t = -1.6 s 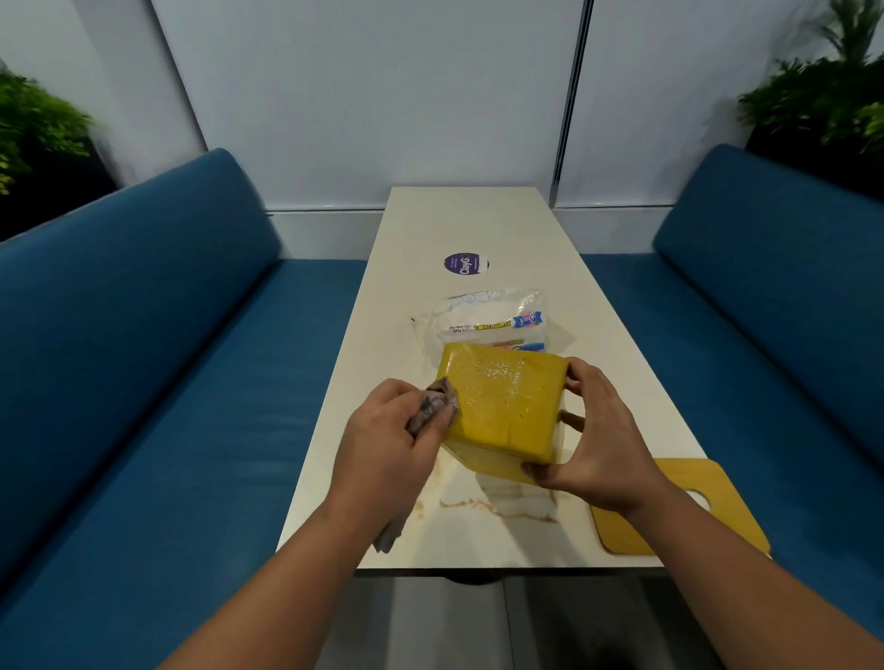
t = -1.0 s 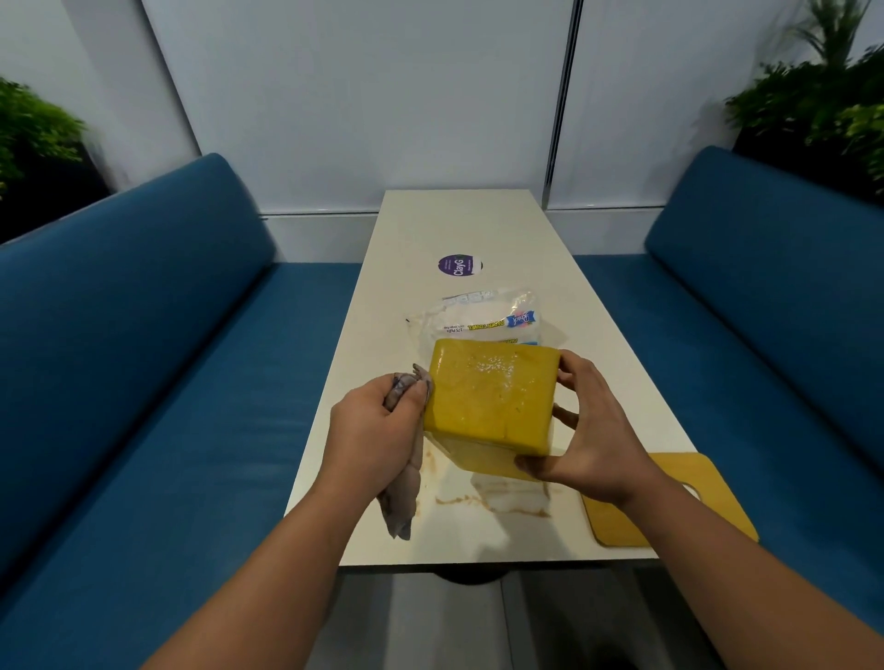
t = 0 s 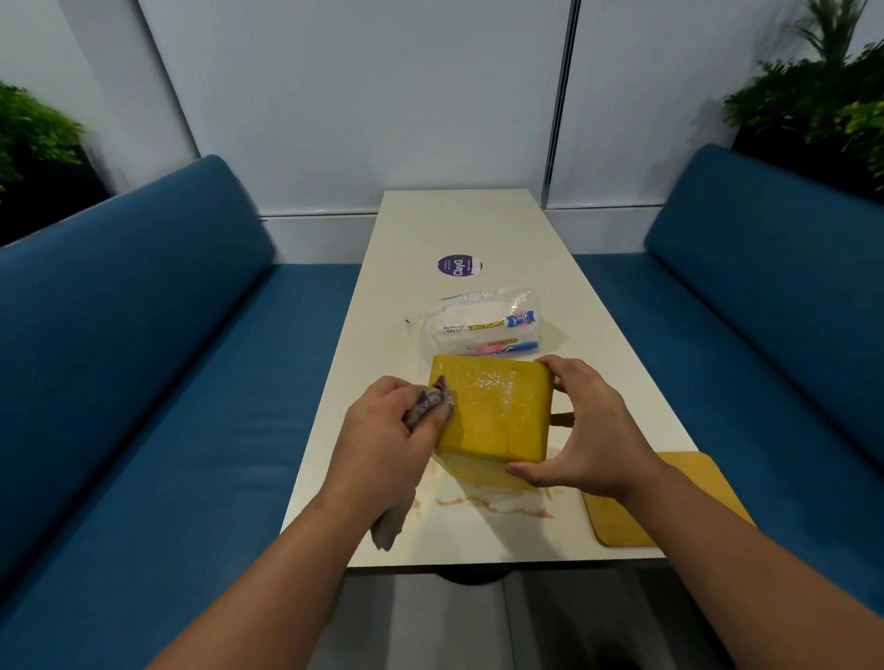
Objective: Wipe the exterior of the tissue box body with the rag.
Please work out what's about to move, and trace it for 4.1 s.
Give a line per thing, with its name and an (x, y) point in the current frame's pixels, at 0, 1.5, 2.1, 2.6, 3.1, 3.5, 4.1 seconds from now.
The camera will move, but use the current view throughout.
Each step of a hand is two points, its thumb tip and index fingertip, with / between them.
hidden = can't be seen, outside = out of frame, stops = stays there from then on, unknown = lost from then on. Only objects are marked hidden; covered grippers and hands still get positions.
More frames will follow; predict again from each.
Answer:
yellow tissue box body: (492, 419) (483, 419) (486, 415) (483, 401) (487, 408) (494, 407) (484, 391)
gray and black rag: (417, 435) (485, 366) (499, 356) (427, 352) (482, 372) (493, 366) (502, 382)
left hand: (444, 398)/(440, 410) (497, 359)/(496, 342) (513, 349)/(504, 341) (439, 350)/(432, 345) (480, 376)/(486, 369) (492, 368)/(499, 359) (498, 389)/(505, 383)
right hand: (504, 468)/(528, 356) (496, 481)/(513, 358) (494, 474)/(510, 352) (503, 461)/(517, 341) (483, 459)/(501, 345) (490, 462)/(507, 344) (491, 451)/(514, 336)

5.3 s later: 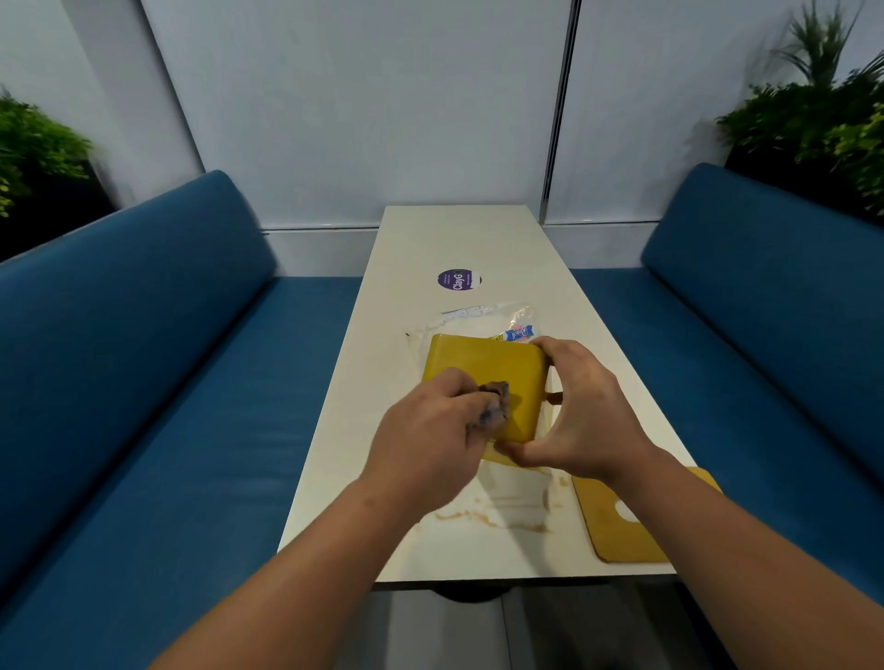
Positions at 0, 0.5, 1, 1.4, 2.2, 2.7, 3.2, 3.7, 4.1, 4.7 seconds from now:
yellow tissue box body: (483, 391) (486, 402) (484, 402) (489, 409) (483, 389) (486, 391) (479, 400) (470, 406) (467, 402) (467, 394)
gray and black rag: (492, 406) (443, 374) (377, 413) (432, 425) (359, 438) (407, 438) (360, 444) (405, 376) (472, 362) (471, 348)
left hand: (493, 411)/(494, 404) (451, 362)/(449, 352) (438, 340)/(448, 321) (493, 337)/(493, 340) (374, 369)/(377, 369) (421, 388)/(419, 390) (383, 364)/(385, 376) (418, 366)/(400, 343) (482, 371)/(477, 338) (476, 358)/(471, 335)
right hand: (495, 446)/(529, 338) (496, 463)/(521, 347) (509, 463)/(525, 348) (477, 468)/(496, 334) (536, 458)/(565, 357) (534, 455)/(564, 354) (535, 463)/(559, 358) (512, 464)/(536, 358) (513, 459)/(545, 357) (514, 451)/(544, 353)

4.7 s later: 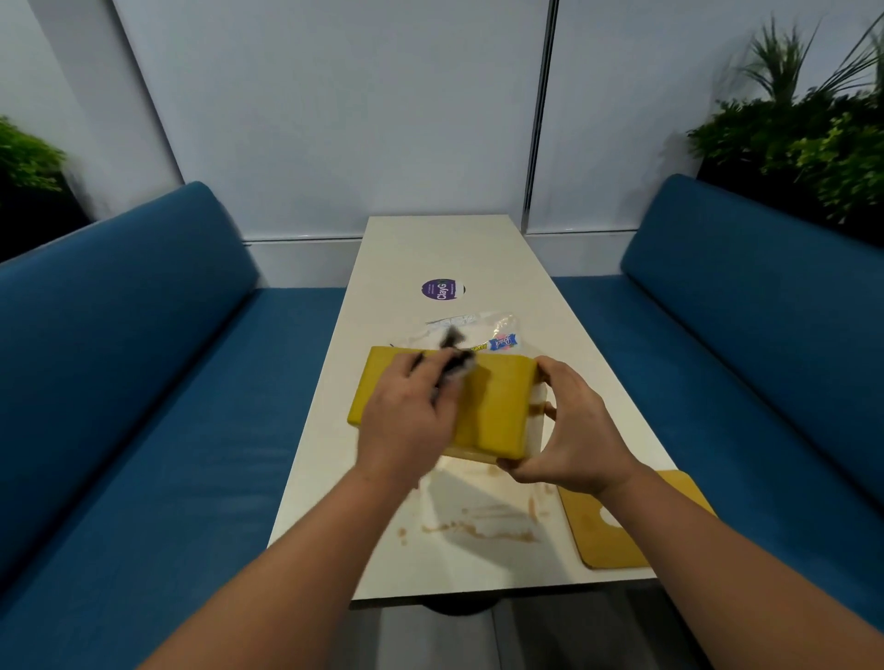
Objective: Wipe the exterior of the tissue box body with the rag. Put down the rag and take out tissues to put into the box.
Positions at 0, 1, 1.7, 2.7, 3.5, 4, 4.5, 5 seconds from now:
yellow tissue box body: (450, 405) (451, 415) (444, 428) (465, 477) stops
gray and black rag: (453, 359) (421, 341) (305, 470) (362, 534) (555, 383) (593, 391) (586, 438) (569, 452)
left hand: (457, 369)/(453, 346) (421, 347)/(414, 335) (361, 401)/(356, 418) (392, 449)/(380, 475) (565, 331)/(533, 324) (566, 366)/(562, 353) (554, 398)/(555, 398) (467, 305)/(469, 314)
right hand: (498, 461)/(525, 362) (494, 475)/(515, 368) (528, 473)/(525, 373) (547, 446)/(540, 436) (570, 341)/(558, 349) (638, 353)/(624, 359) (635, 400)/(625, 399) (529, 317)/(527, 319)

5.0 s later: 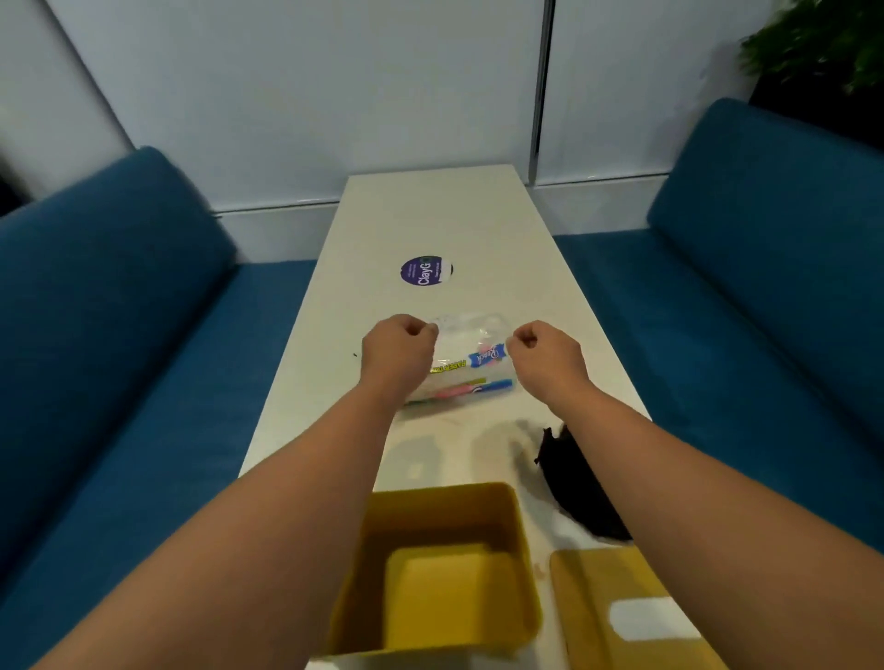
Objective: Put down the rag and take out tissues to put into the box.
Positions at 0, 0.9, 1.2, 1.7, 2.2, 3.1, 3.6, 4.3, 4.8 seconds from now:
clear printed plastic wrapper: (461, 361) (433, 357) (432, 355) (436, 356) (441, 358) (442, 366) (438, 365) (449, 366) (452, 364)
stack of white tissues: (461, 363) (438, 365) (437, 364) (440, 365) (444, 367) (405, 378) (415, 375) (378, 381) (297, 348)
left hand: (429, 323)/(433, 335) (380, 330)/(378, 371) (383, 325)/(383, 354) (394, 335)/(390, 354) (407, 349)/(401, 356) (365, 361)/(364, 366) (380, 353)/(371, 368) (341, 366)/(345, 372) (256, 326)/(267, 328)
right hand: (516, 334)/(515, 334) (500, 329)/(503, 343) (509, 327)/(507, 346) (512, 325)/(508, 346) (520, 328)/(516, 350) (516, 330)/(512, 349) (511, 330)/(508, 350) (523, 331)/(519, 348) (519, 322)/(537, 329)

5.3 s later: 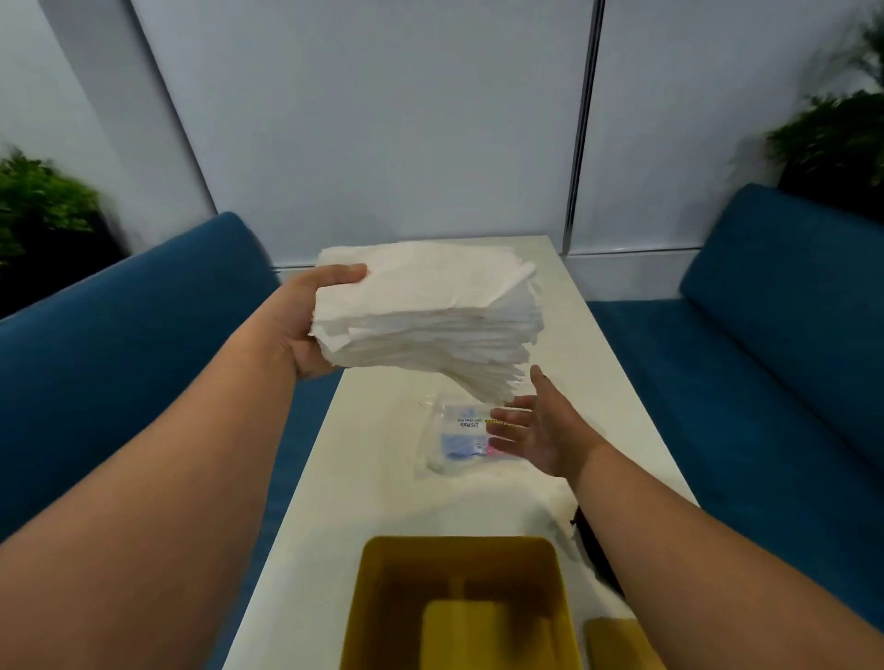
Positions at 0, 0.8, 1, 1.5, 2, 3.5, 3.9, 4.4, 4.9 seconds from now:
stack of white tissues: (428, 309) (468, 576) (464, 597) (460, 614) (456, 618) (474, 633) (468, 633) (460, 623) (504, 640)
left hand: (369, 281)/(384, 285) (420, 525)/(395, 523) (421, 554)/(402, 550) (423, 568)/(395, 555) (416, 586)/(407, 585) (481, 636)/(456, 604) (446, 579)/(441, 585) (425, 584)/(430, 585) (493, 598)/(491, 570)
right hand: (528, 366)/(496, 400) (504, 530)/(516, 511) (493, 543)/(524, 522) (495, 571)/(532, 554) (505, 606)/(514, 581) (518, 583)/(512, 582) (499, 571)/(516, 575) (513, 566)/(501, 555) (565, 513)/(570, 507)

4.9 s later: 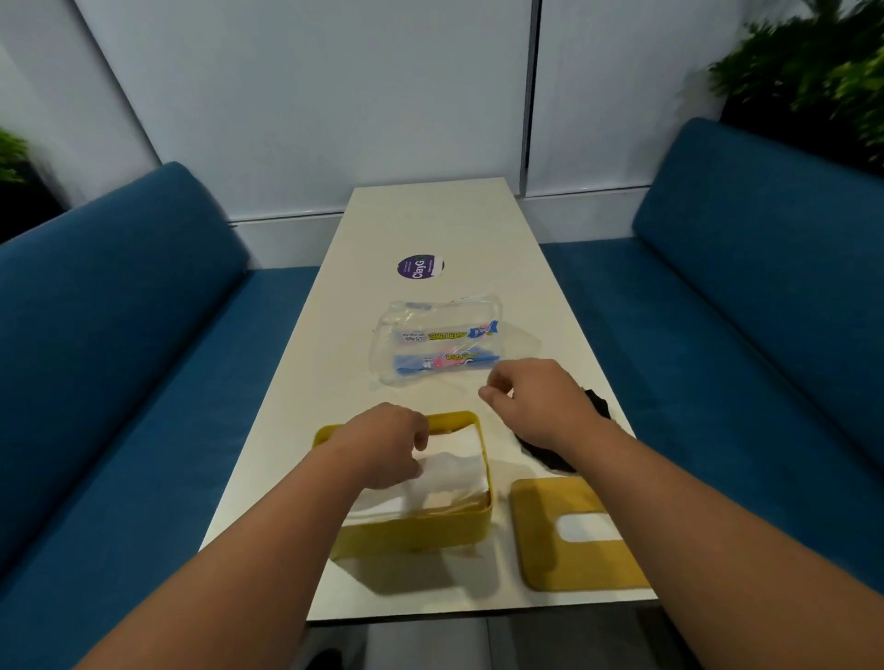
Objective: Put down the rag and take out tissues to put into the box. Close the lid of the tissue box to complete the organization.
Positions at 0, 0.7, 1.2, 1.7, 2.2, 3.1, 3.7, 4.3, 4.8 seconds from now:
slotted wooden lid: (591, 531) (591, 531) (591, 531) (591, 531) (609, 529) (588, 449) (403, 457) (395, 462) (395, 464)
stack of white tissues: (425, 477) (394, 481) (395, 471) stops
left hand: (424, 458)/(424, 440) (365, 466)/(368, 458) (368, 429)/(385, 421) (569, 478)/(557, 462) (567, 521)/(545, 478) (530, 438)/(489, 379) (364, 441)/(327, 399) (354, 447)/(331, 413) (352, 455)/(333, 415)
right hand: (479, 384)/(487, 384) (425, 459)/(433, 456) (432, 429)/(435, 413) (624, 453)/(642, 452) (649, 512)/(676, 511) (637, 430)/(670, 426) (446, 433)/(479, 422) (436, 440)/(472, 439) (437, 445)/(469, 441)

